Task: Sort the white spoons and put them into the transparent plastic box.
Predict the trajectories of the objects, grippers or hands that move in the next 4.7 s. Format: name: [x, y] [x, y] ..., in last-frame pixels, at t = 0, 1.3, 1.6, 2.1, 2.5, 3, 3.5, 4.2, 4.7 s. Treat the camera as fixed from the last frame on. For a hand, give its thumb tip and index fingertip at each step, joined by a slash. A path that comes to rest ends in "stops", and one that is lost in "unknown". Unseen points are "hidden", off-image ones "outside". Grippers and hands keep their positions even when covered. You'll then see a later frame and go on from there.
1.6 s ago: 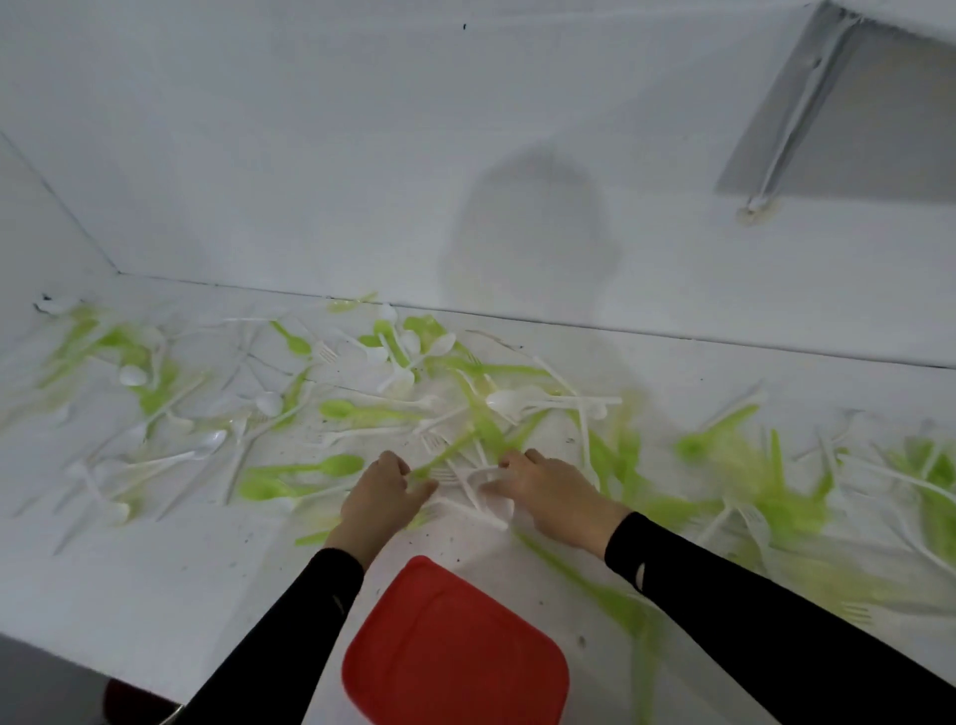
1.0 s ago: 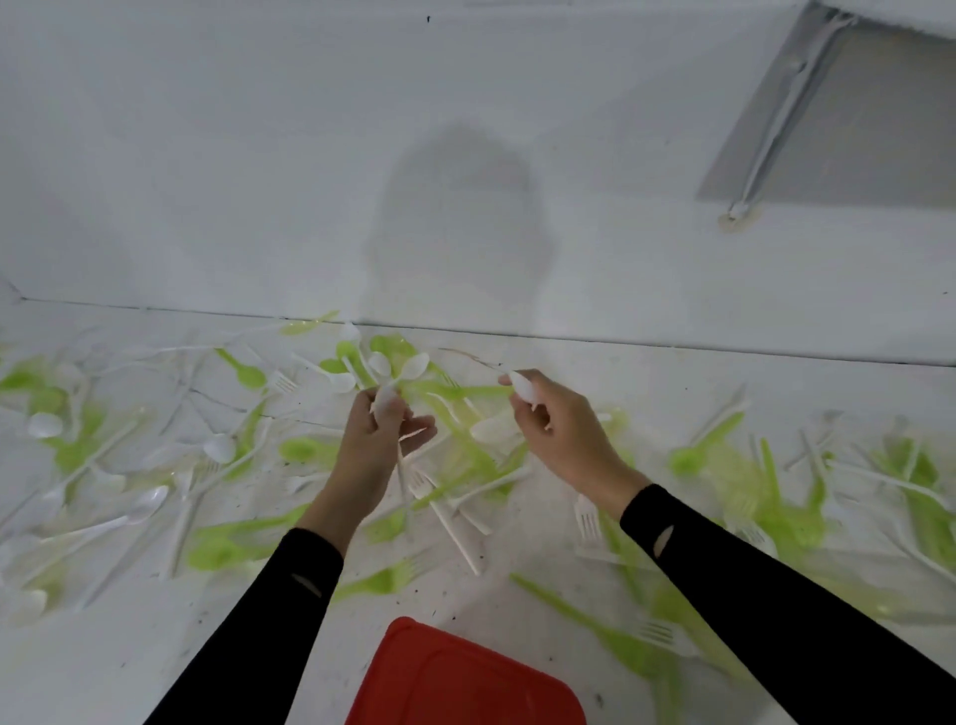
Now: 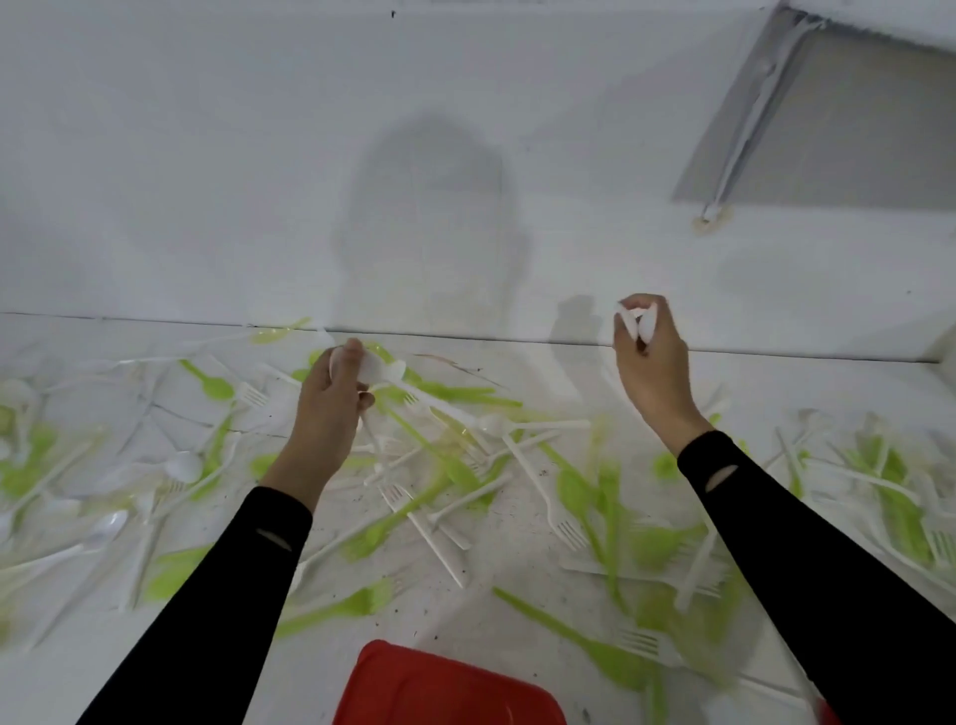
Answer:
bunch of white plastic spoons: [638, 324] [390, 472] [421, 447] [395, 401] [370, 487] [385, 455] [635, 453] outside outside
small bunch of white plastic spoons: [358, 369] [231, 588] [200, 587] [107, 502] [176, 605] [285, 476] [551, 423] hidden hidden
left hand: [353, 341]/[368, 358] [261, 580]/[231, 596] [221, 574]/[204, 578] [95, 496]/[120, 480] [201, 589]/[168, 625] [294, 471]/[296, 465] [579, 352]/[577, 401] outside outside
right hand: [619, 322]/[620, 313] [411, 475]/[418, 482] [431, 476]/[446, 475] [368, 416]/[383, 439] [353, 507]/[369, 518] [378, 466]/[385, 499] [592, 421]/[604, 483] outside outside

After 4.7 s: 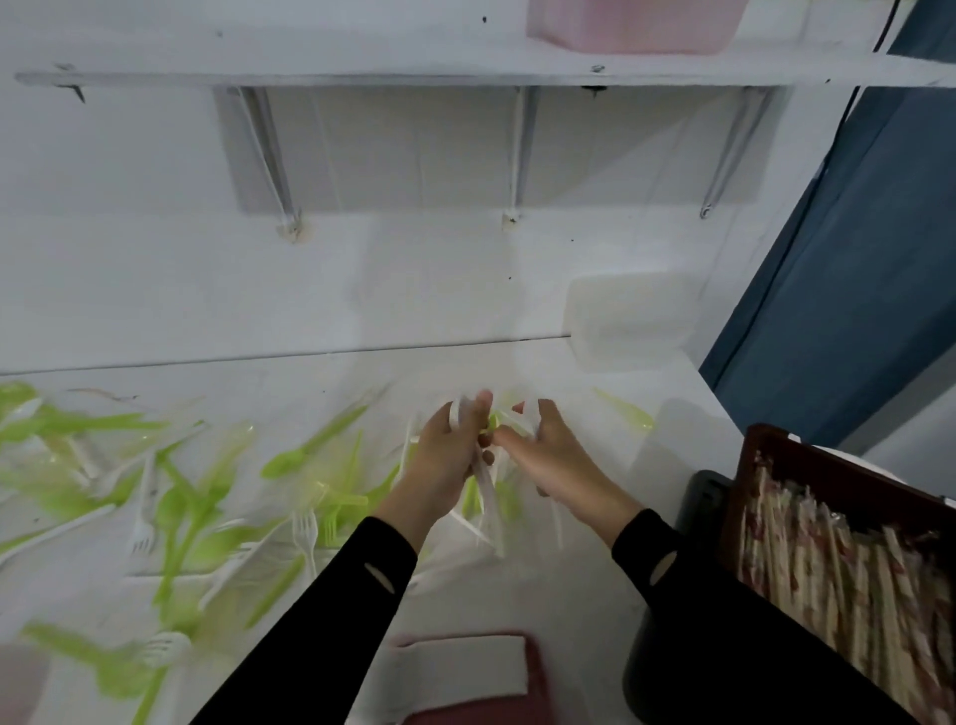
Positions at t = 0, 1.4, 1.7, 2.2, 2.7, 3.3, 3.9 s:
bunch of white plastic spoons: [485, 441] [473, 432] [467, 438] [477, 428] [473, 432] [482, 431] [363, 716]
left hand: [490, 391]/[489, 418] [480, 387]/[475, 369] [470, 385]/[467, 391] [487, 396]/[472, 376] [461, 388]/[452, 402] [488, 403]/[473, 408] [357, 551]/[378, 552]
right hand: [491, 424]/[510, 414] [487, 437]/[466, 406] [459, 469]/[455, 408] [488, 453]/[488, 422] [482, 456]/[472, 407] [503, 449]/[502, 431] [426, 707]/[403, 673]

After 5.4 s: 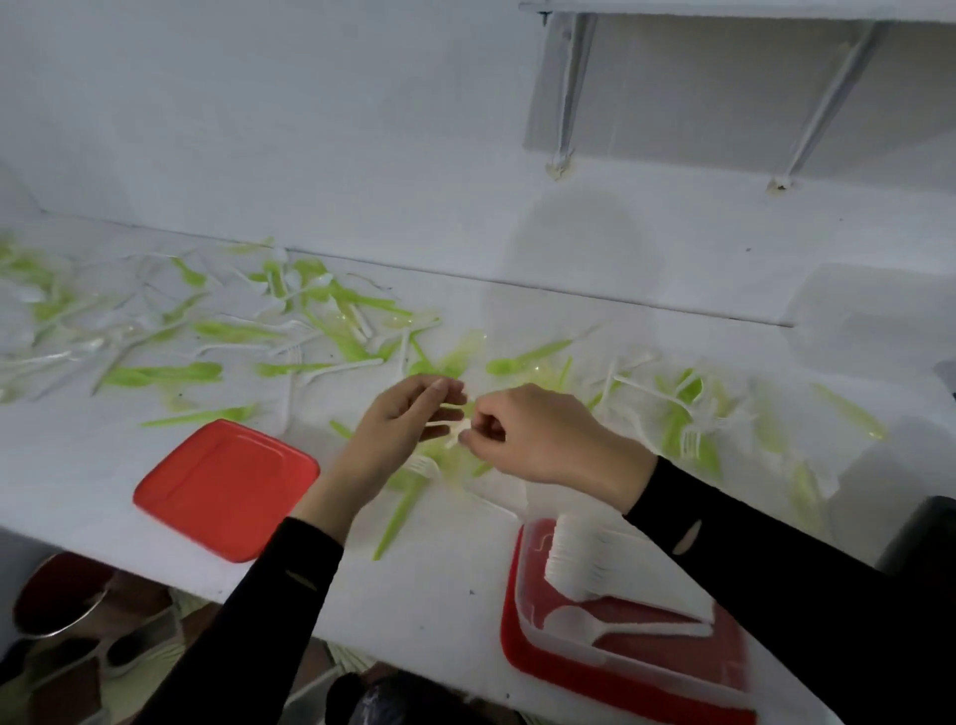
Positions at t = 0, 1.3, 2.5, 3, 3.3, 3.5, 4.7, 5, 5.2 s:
large bunch of white plastic spoons: hidden hidden [263, 243] [250, 216] [223, 205] [256, 265] [21, 266] [46, 329] [85, 345]
handful of white plastic spoons: hidden hidden [295, 267] [289, 283] [280, 293] [281, 254] [136, 286] [151, 320] [158, 320]
left hand: [441, 384]/[462, 392] [193, 301]/[190, 308] [271, 240]/[263, 247] [252, 217]/[246, 215] [234, 202]/[233, 209] [262, 271]/[258, 271] [43, 274]/[24, 267] [57, 329]/[58, 332] [88, 351]/[94, 341]
right hand: [457, 426]/[480, 436] [278, 301]/[277, 312] [292, 264]/[294, 267] [290, 283]/[285, 271] [295, 302]/[280, 290] [279, 252]/[289, 248] [122, 288]/[119, 289] [141, 332]/[152, 308] [144, 325]/[166, 314]

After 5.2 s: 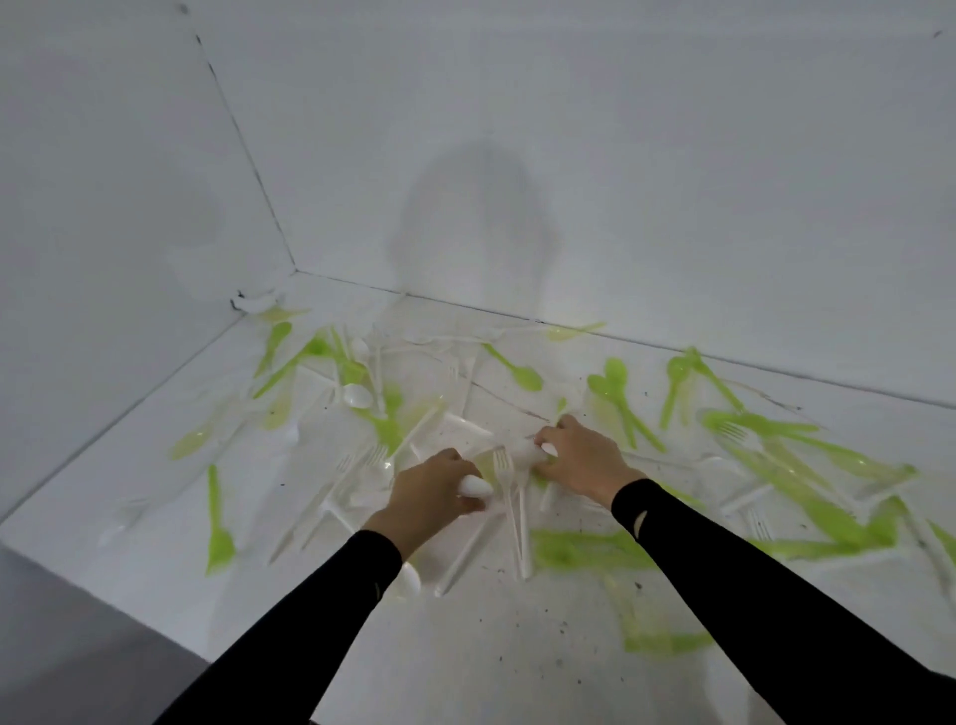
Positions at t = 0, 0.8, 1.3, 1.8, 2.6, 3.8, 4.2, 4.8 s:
large bunch of white plastic spoons: [474, 487] [383, 476] [398, 555] [343, 430] [355, 483] [241, 445] [302, 500] [252, 426]
handful of white plastic spoons: [541, 450] [486, 395] [446, 405] [524, 439] [435, 463] [475, 379] [437, 358] [410, 421]
left hand: [486, 500]/[477, 479] [416, 493]/[391, 489] [411, 554]/[410, 533] [357, 423]/[341, 418] [375, 494]/[349, 498] [256, 406]/[261, 422] [331, 513]/[294, 509] [262, 424]/[269, 414]
right hand: [533, 460]/[539, 437] [477, 391]/[457, 388] [448, 408]/[443, 394] [524, 448]/[546, 434] [427, 471]/[446, 450] [469, 381]/[477, 373] [420, 359]/[427, 361] [399, 428]/[378, 426]

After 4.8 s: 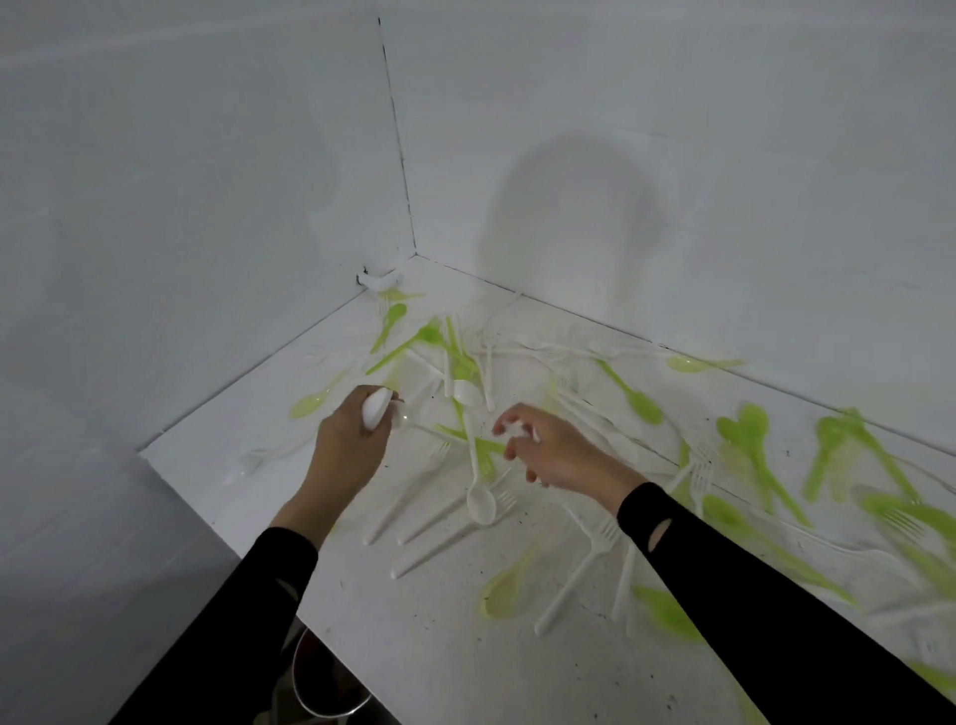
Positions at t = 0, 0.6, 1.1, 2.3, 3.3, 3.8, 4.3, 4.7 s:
large bunch of white plastic spoons: [378, 408] [429, 387] [558, 349] [634, 439] [626, 403] [694, 540] [613, 581] [564, 542]
handful of white plastic spoons: [530, 433] [523, 435] [613, 420] [666, 336] [686, 389] [756, 479] [765, 607] [631, 540]
left hand: [388, 408]/[395, 399] [476, 384]/[448, 375] [583, 348]/[571, 352] [625, 436]/[655, 426] [659, 341]/[625, 331] [741, 482]/[704, 454] [607, 506]/[609, 477] [586, 441]/[574, 435]
right hand: [518, 439]/[496, 432] [512, 428]/[517, 430] [615, 423]/[630, 418] [657, 342]/[678, 336] [649, 396]/[665, 408] [708, 496]/[732, 509] [668, 502]/[659, 507] [581, 416]/[550, 493]

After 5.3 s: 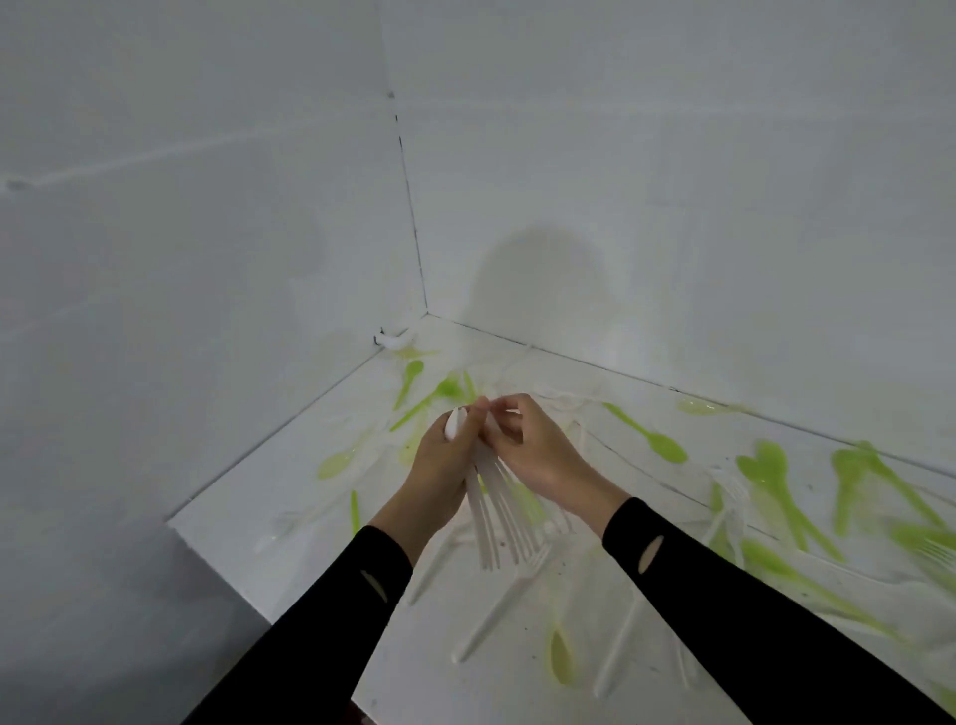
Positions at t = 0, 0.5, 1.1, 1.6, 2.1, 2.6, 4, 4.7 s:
large bunch of white plastic spoons: [487, 478] [312, 490] [262, 527] [325, 449] [436, 407] [472, 412] [441, 418] [325, 412]
white plastic spoon: hidden hidden hidden [413, 436] [473, 393] hidden hidden hidden
left hand: [487, 402]/[499, 421] [336, 454]/[339, 434] [278, 531]/[267, 512] [322, 456]/[330, 433] [433, 369]/[441, 350] [482, 373]/[477, 365] [455, 389]/[453, 381] [341, 381]/[342, 375]
right hand: [481, 420]/[485, 408] [448, 445]/[435, 447] [417, 465]/[403, 451] [421, 432]/[417, 427] [470, 380]/[465, 382] [487, 377]/[481, 391] [518, 370]/[507, 376] [494, 384]/[495, 373]

